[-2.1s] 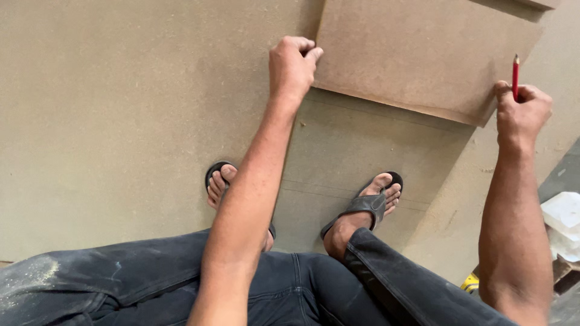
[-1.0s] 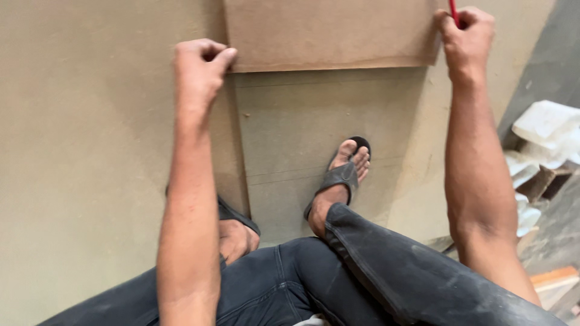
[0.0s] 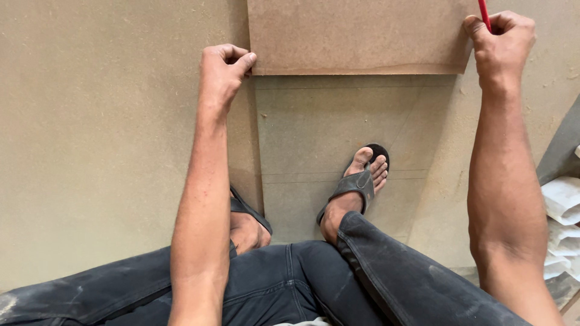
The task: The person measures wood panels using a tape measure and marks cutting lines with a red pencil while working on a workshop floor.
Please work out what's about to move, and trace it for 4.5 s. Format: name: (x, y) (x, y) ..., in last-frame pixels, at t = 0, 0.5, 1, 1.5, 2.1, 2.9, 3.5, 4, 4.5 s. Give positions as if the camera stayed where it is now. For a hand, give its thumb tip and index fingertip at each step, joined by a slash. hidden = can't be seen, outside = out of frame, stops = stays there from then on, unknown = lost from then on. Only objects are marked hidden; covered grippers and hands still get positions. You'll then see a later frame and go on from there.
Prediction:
small brown MDF panel: (361, 27) (361, 29) (354, 36) (352, 41) (355, 43) (356, 43) (364, 37) (361, 35) (367, 7)
red carpenter pencil: (485, 15) (487, 16) (486, 33) (485, 44) hidden hidden (493, 27) (489, 24) (487, 18)
left hand: (252, 57)/(253, 58) (253, 59)/(253, 59) (253, 57)/(252, 59) (253, 57)/(254, 58) (253, 57)/(255, 58) (252, 56)/(253, 58) (253, 55)/(253, 57) (252, 58)/(253, 58) outside
right hand: (471, 22)/(474, 28) (470, 22)/(474, 26) (472, 32)/(472, 31) (477, 36)/(469, 44) (478, 35)/(474, 43) unknown

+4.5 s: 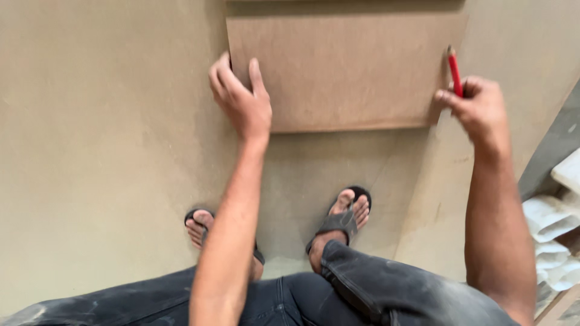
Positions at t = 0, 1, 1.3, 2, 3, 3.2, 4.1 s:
red carpenter pencil: (456, 77) (450, 94) (450, 91) (455, 86) (468, 88) (467, 91) (464, 87)
left hand: (255, 64)/(227, 55) (255, 67)/(227, 58) (254, 66)/(225, 57) (252, 67)/(226, 60) (257, 84)/(243, 67) (254, 68)/(240, 45) (251, 72)/(235, 48)
right hand: (438, 94)/(447, 97) (433, 105)/(444, 105) (433, 105)/(444, 105) (432, 99)/(444, 98) (445, 95)/(451, 95) (443, 94)/(450, 95) (439, 96)/(446, 96)

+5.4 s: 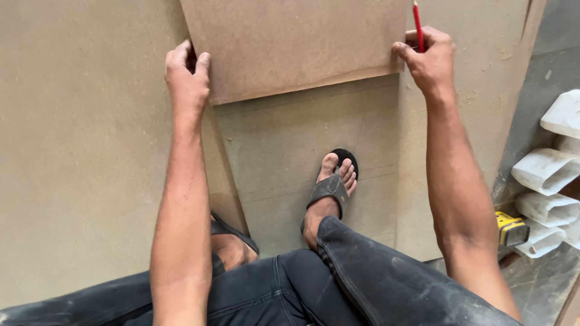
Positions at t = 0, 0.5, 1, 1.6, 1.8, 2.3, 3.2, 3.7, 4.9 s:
small brown MDF panel: (297, 41) (302, 55) (303, 59) (300, 59) (301, 52) (300, 23) (297, 13) (298, 19) (302, 17)
red carpenter pencil: (419, 30) (403, 64) (401, 63) (399, 61) (411, 55) outside outside stops
left hand: (206, 57)/(189, 38) (226, 108)/(209, 80) (224, 102)/(214, 82) (223, 104)/(211, 82) (225, 98)/(208, 82) (224, 19)/outside (210, 5)/(176, 1) (210, 10)/(177, 6) (211, 9)/(179, 5)
right hand: (396, 45)/(405, 37) (392, 74)/(398, 53) (398, 69)/(402, 53) (396, 71)/(401, 53) (406, 67)/(411, 50) (366, 3)/outside (333, 13)/outside stops

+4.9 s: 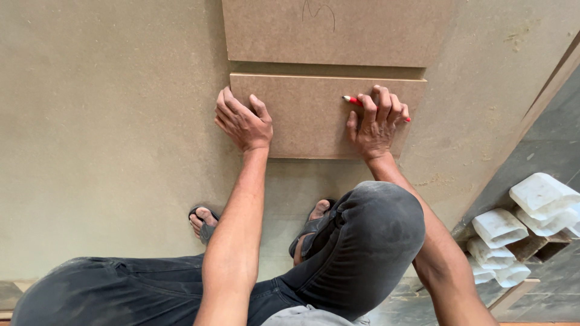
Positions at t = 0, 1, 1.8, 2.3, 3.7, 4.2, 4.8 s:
red carpenter pencil: (375, 108) (374, 108) (377, 108) (376, 108) (376, 113) (376, 113) (358, 108)
right hand: (352, 114)/(362, 96) (351, 114)/(361, 96) (352, 113)/(363, 94) (351, 114)/(362, 95) (355, 112)/(365, 101) (355, 112)/(365, 101) (343, 110)/(344, 103)

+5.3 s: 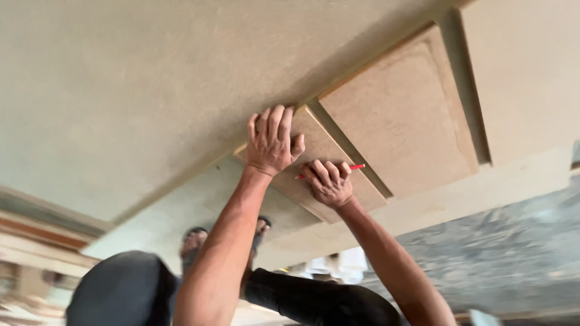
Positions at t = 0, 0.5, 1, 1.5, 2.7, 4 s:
red carpenter pencil: (333, 172) (325, 177) (321, 183) (330, 173) (327, 191) (332, 217)
left hand: (301, 133)/(288, 107) (299, 135)/(283, 111) (253, 143)/(240, 135) (264, 176)/(246, 177) (308, 209)/(299, 201) (309, 210)/(299, 198)
right hand: (307, 176)/(303, 166) (303, 180)/(298, 169) (303, 181)/(297, 174) (311, 170)/(309, 164) (313, 188)/(307, 188) (320, 210)/(316, 206)

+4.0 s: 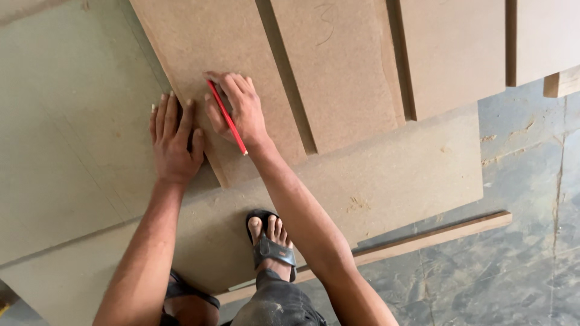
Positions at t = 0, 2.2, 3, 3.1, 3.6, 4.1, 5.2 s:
small brown MDF panel: (227, 80) (227, 80) (227, 80) (227, 80) (227, 80) (227, 80) (191, 80)
red carpenter pencil: (227, 118) hidden (240, 85) (232, 72) (232, 100) (253, 89) (227, 127)
left hand: (199, 128)/(189, 100) (301, 159)/(297, 133) (209, 137)/(195, 102) (208, 137)/(195, 103) (207, 134)/(193, 100) (208, 134)/(195, 100) (174, 139)/(149, 114)

